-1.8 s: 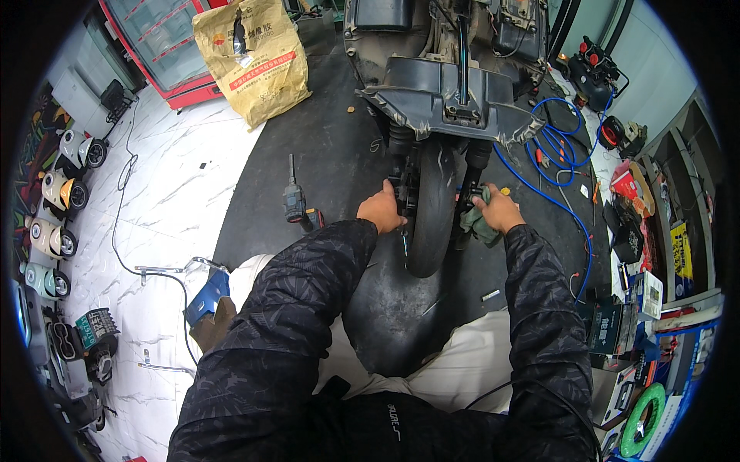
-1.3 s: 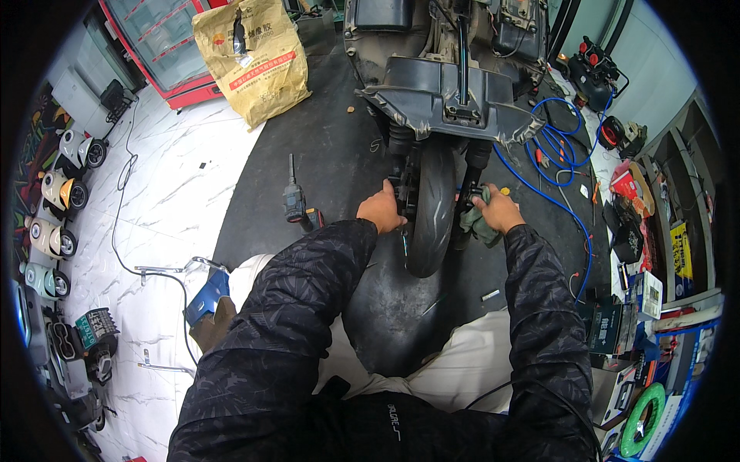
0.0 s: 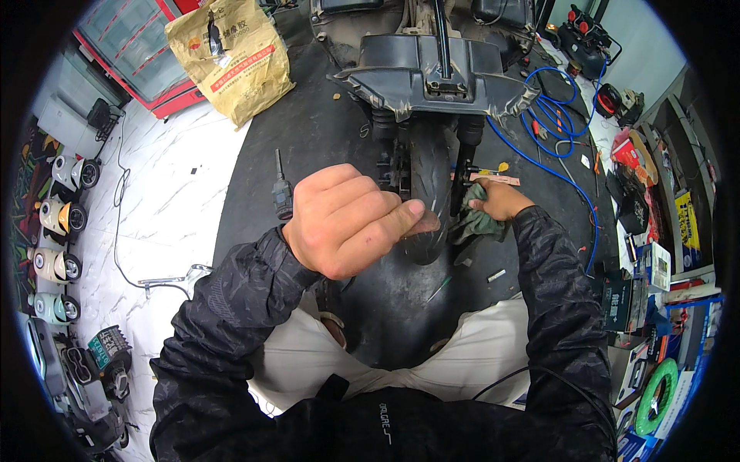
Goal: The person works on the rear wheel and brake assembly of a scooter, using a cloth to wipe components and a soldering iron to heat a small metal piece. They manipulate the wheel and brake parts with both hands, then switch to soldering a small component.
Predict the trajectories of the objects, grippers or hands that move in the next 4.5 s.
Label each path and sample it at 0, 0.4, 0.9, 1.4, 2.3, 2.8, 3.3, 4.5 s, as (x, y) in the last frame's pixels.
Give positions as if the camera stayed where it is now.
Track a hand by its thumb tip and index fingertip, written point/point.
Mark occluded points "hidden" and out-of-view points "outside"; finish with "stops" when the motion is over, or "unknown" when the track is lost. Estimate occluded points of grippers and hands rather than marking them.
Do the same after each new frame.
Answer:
green cloth: (478, 217) (477, 224) (475, 223) (475, 224) (475, 231) (476, 241) (477, 251) (477, 251)
left hand: (416, 219)/(417, 203) (412, 226)/(421, 213) (428, 261)/(424, 255) (425, 264)/(427, 237) (442, 151)/(433, 126) (384, 305)/(383, 294) (366, 210)/(361, 201) (408, 126)/(391, 119)
right hand: (473, 206)/(479, 181) (475, 211)/(479, 185) (471, 211)/(476, 185) (471, 211)/(477, 188) (477, 220)/(482, 196) (486, 229)/(492, 207) (423, 201)/(464, 180) (418, 227)/(468, 210)

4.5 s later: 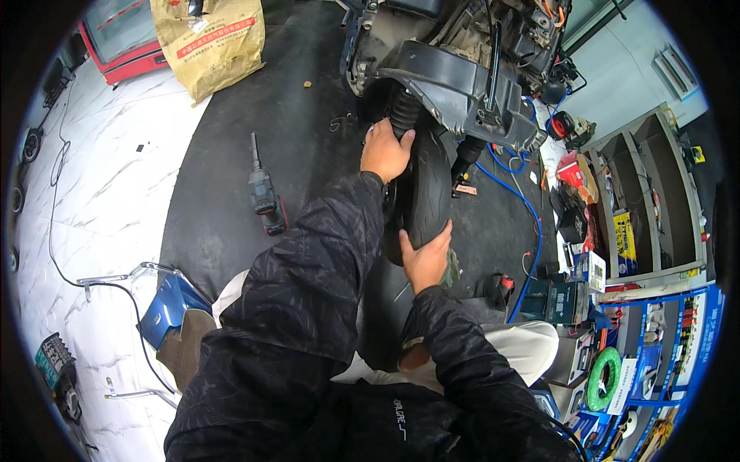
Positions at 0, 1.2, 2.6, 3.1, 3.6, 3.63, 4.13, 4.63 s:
left hand: (410, 133)/(390, 122) (413, 131)/(389, 120) (372, 194)/(351, 182) (382, 193)/(354, 183) stops
right hand: (405, 231)/(453, 218) (417, 160)/(441, 160) (460, 204)/(469, 187) (449, 183)/(454, 186) (452, 184)/(452, 183) (452, 185)/(452, 184) (451, 189)/(453, 183) (450, 192)/(453, 187)

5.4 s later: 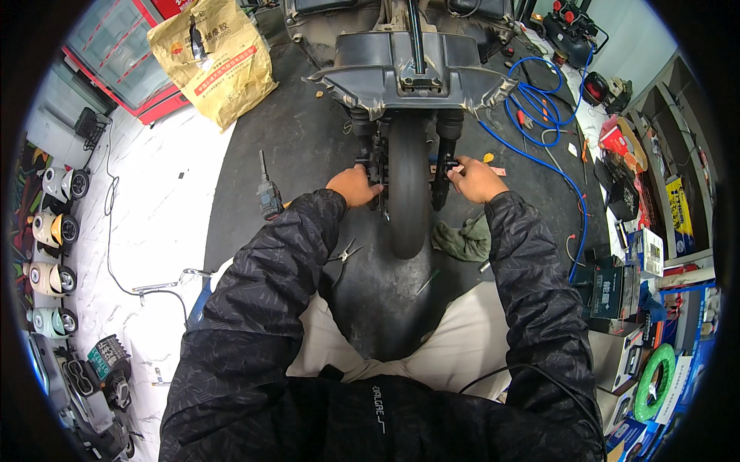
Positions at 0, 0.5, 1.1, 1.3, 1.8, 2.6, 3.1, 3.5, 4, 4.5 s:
green cloth: (462, 239) (462, 239) (462, 239) (462, 239) (473, 234) (457, 191) (440, 212) (441, 217) stops
right hand: (450, 174)/(456, 168) (451, 172)/(458, 166) (456, 169)/(460, 166) (477, 171)/(481, 173) (446, 241)/(451, 234) (482, 170)/(484, 164) (458, 201)/(448, 176) (457, 209)/(446, 193) (444, 175)/(460, 185) (443, 180)/(458, 194)

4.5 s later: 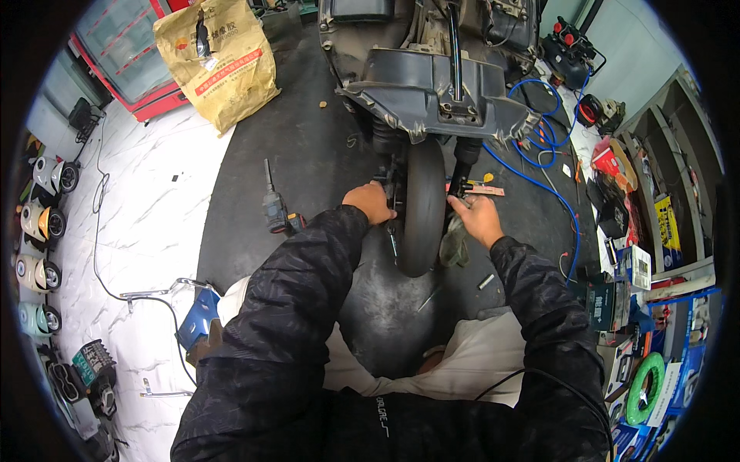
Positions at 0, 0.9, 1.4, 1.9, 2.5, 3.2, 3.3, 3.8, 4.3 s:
green cloth: (454, 239) (456, 235) (478, 213) (460, 229) (462, 242) (464, 254) stops
right hand: (453, 201)/(465, 214) (455, 192)/(470, 200) (483, 167)/(494, 168) (454, 192)/(458, 186) (458, 229)/(456, 222) (483, 244)/(485, 232) (483, 247)/(485, 235) stops

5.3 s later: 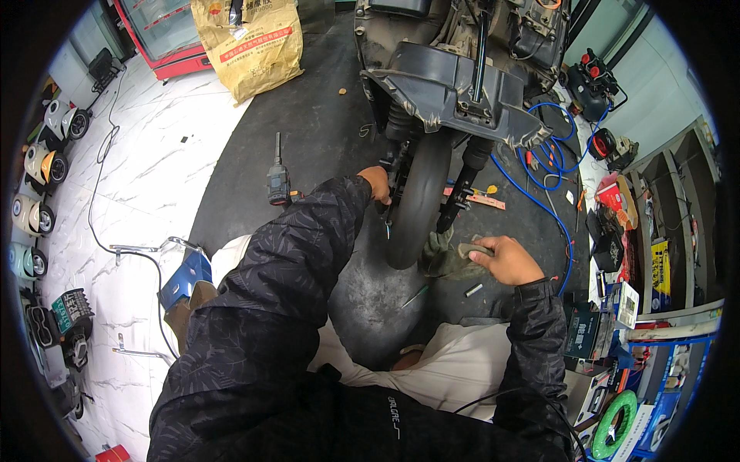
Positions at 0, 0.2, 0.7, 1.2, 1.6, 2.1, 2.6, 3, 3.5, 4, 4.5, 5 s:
green cloth: (452, 256) (452, 257) (452, 258) (452, 259) (451, 259) (451, 260) (451, 260) (451, 261) (448, 253) (470, 243) (483, 219) (459, 221)
left hand: (388, 204)/(373, 194) (389, 203)/(373, 193) (389, 205)/(374, 193) (389, 204)/(373, 193) (390, 204)/(373, 193) (389, 205)/(374, 193) (389, 204)/(374, 191) (393, 202)/(376, 193) (388, 201)/(371, 195) (386, 194)/(372, 195) (384, 193)/(373, 196) (378, 191)/(370, 179)
right hand: (473, 256)/(475, 246) (473, 256)/(475, 246) (471, 257)/(474, 249) (470, 258)/(473, 250) (470, 260)/(473, 251) (470, 260)/(472, 250) (470, 260)/(473, 251) (470, 262)/(473, 253) (468, 261)/(471, 254) (488, 228)/(488, 223) (497, 181)/(495, 184) (454, 167)/(454, 158)

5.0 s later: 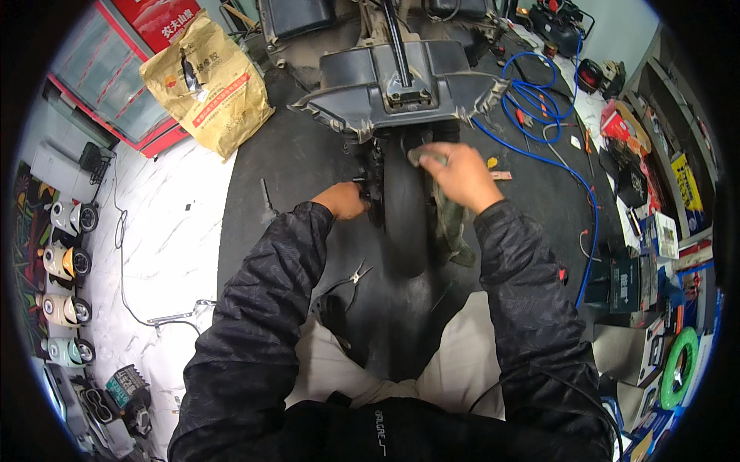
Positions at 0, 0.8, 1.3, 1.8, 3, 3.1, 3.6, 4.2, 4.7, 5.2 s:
green cloth: (449, 214) (428, 226) hidden hidden hidden hidden (325, 358) (311, 371) stops
black scooter wheel: (405, 208) (387, 233) (387, 233) hidden hidden hidden hidden hidden hidden hidden
yellow-handled soldering iron: hidden hidden (256, 460) (256, 460) (256, 460) (256, 460) (246, 455) (264, 451) (201, 443) (138, 410)
left hand: (367, 206)/(358, 196) (400, 204)/(396, 191) (387, 350)/(377, 324) (292, 434)/(283, 424) unknown
right hand: (425, 160)/(423, 150) (406, 200)/(412, 192) (395, 279)/(397, 265) (384, 292)/(381, 276) (262, 252)/(267, 245) (287, 219)/(297, 214) (338, 281)/(330, 267) (374, 281)/(381, 269) (254, 353)/(254, 342) (157, 383)/(159, 375)

